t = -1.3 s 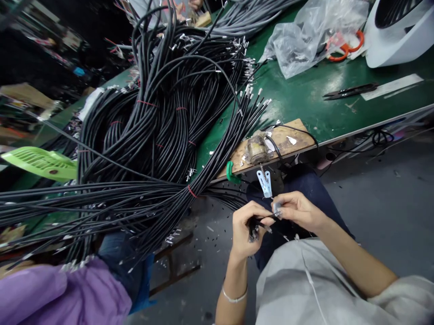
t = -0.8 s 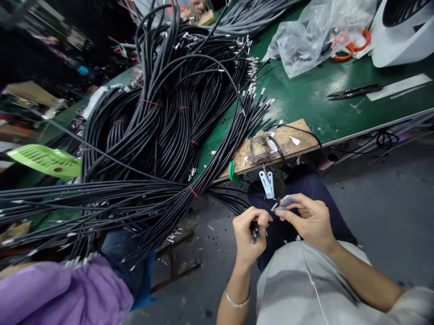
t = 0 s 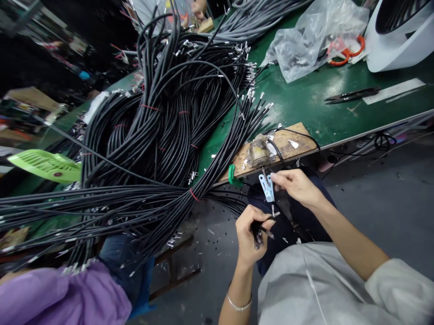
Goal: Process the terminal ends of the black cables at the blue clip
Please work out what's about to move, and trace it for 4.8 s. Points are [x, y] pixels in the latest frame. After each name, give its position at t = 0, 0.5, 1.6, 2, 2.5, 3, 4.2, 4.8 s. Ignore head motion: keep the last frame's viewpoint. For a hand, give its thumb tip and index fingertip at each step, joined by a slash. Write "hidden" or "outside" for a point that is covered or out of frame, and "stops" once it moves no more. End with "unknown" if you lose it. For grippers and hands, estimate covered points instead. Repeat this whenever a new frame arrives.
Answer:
left hand: [272, 220]/[269, 224] [271, 207]/[269, 211] [273, 218]/[275, 220] [272, 216]/[275, 232] [274, 219]/[274, 228] [275, 220]/[273, 221] [267, 222]/[269, 231] [267, 217]/[264, 219]
right hand: [268, 181]/[275, 192] [268, 173]/[259, 191] [281, 211]/[276, 217] [281, 206]/[276, 211] [276, 214]/[278, 219] [274, 188]/[279, 193] [271, 224]/[272, 232] [265, 176]/[266, 191]

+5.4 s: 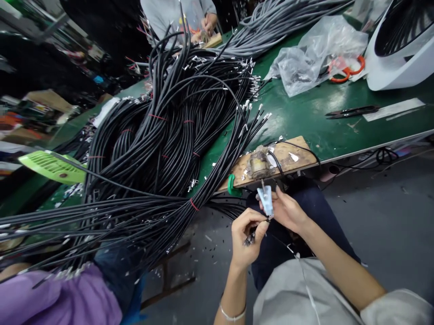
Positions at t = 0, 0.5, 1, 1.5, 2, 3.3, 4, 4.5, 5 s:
left hand: [267, 223]/[268, 225] [242, 232]/[254, 225] [271, 261]/[265, 235] [269, 235]/[271, 231] [266, 232]/[271, 244] [268, 233]/[265, 236] [267, 224]/[266, 227] [258, 249]/[269, 249] unknown
right hand: [275, 187]/[262, 199] [290, 227]/[288, 230] [260, 245]/[253, 248] [273, 222]/[273, 232] [273, 220]/[269, 223] [269, 191]/[263, 202] [272, 189]/[261, 203] [242, 214]/[239, 206] [186, 225]/[197, 219]

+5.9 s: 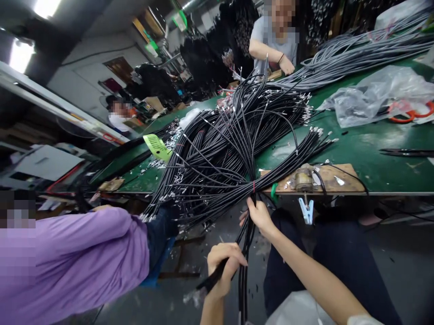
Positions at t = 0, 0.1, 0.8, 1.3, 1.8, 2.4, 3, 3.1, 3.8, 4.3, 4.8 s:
left hand: [240, 257]/[250, 268] [254, 260]/[258, 265] [312, 273]/[325, 272] [304, 252]/[306, 253] [309, 249]/[311, 253] [306, 240]/[306, 246] [306, 238]/[303, 252] [303, 236]/[304, 251] [303, 236]/[302, 235] [305, 233]/[305, 237] [303, 245]/[305, 243]
right hand: [244, 195]/[243, 208] [243, 192]/[239, 205] [303, 237]/[297, 238] [307, 240]/[305, 240] [307, 229]/[313, 244] [313, 232]/[310, 235] [310, 232]/[311, 237] [310, 234]/[310, 238] [310, 199]/[297, 206] [309, 201]/[298, 208] [322, 227]/[318, 227]

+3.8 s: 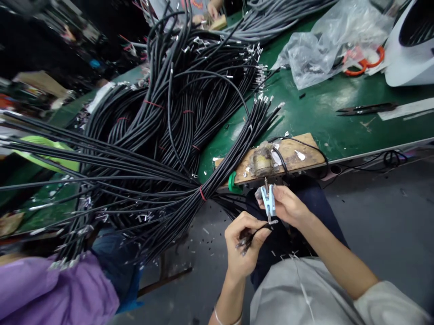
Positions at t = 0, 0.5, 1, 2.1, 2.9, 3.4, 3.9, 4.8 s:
left hand: [268, 230]/[267, 230] [271, 225]/[270, 229] [267, 246]/[270, 238] [268, 234]/[272, 255] [272, 236]/[271, 260] [260, 227]/[263, 246] [269, 231]/[270, 243] [271, 230]/[272, 242]
right hand: [271, 187]/[259, 196] [273, 184]/[262, 196] [289, 209]/[285, 208] [274, 232]/[272, 232] [276, 238]/[275, 236] [273, 236]/[274, 237] [276, 228]/[276, 239] [281, 230]/[278, 221]

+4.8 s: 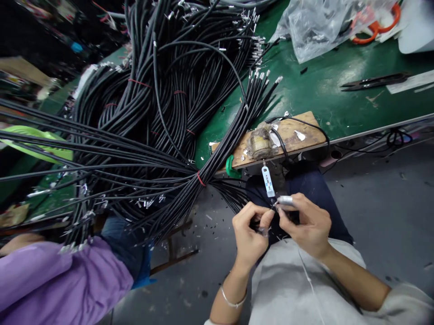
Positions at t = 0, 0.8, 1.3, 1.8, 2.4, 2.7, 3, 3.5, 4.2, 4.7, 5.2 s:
left hand: [271, 210]/[271, 221] [273, 220]/[270, 225] [266, 205]/[264, 209] [270, 206]/[268, 213] [257, 213]/[260, 213] [268, 218]/[268, 223] [262, 210]/[265, 225] [276, 217]/[276, 225] [265, 207]/[266, 223] stops
right hand: [280, 210]/[277, 201] [271, 210]/[280, 222] [269, 166]/[260, 181] [279, 167]/[265, 182] [275, 208]/[274, 207] [270, 209]/[272, 215] [270, 204]/[268, 209] [270, 200]/[276, 198] [273, 208]/[273, 210] [269, 206]/[265, 207] [273, 208]/[268, 211]

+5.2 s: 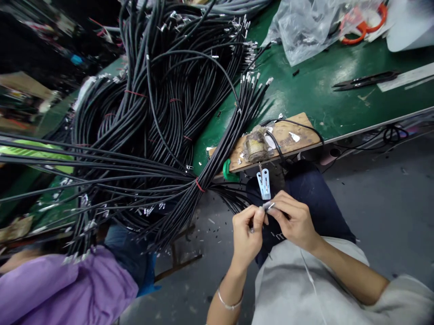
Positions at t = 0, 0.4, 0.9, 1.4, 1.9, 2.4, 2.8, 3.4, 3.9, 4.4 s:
left hand: [261, 208]/[264, 228] [273, 221]/[270, 226] [264, 206]/[263, 212] [269, 213]/[269, 218] [274, 213]/[274, 216] [274, 216]/[273, 224] [273, 215]/[273, 220] [269, 211]/[266, 233] [273, 215]/[266, 226] [272, 222]/[271, 226]
right hand: [271, 210]/[267, 213] [271, 202]/[279, 213] [265, 171]/[256, 183] [286, 177]/[276, 183] [273, 207]/[272, 211] [275, 207]/[278, 212] [273, 206]/[276, 209] [272, 213]/[269, 204] [269, 205]/[272, 209] [274, 217]/[278, 219]

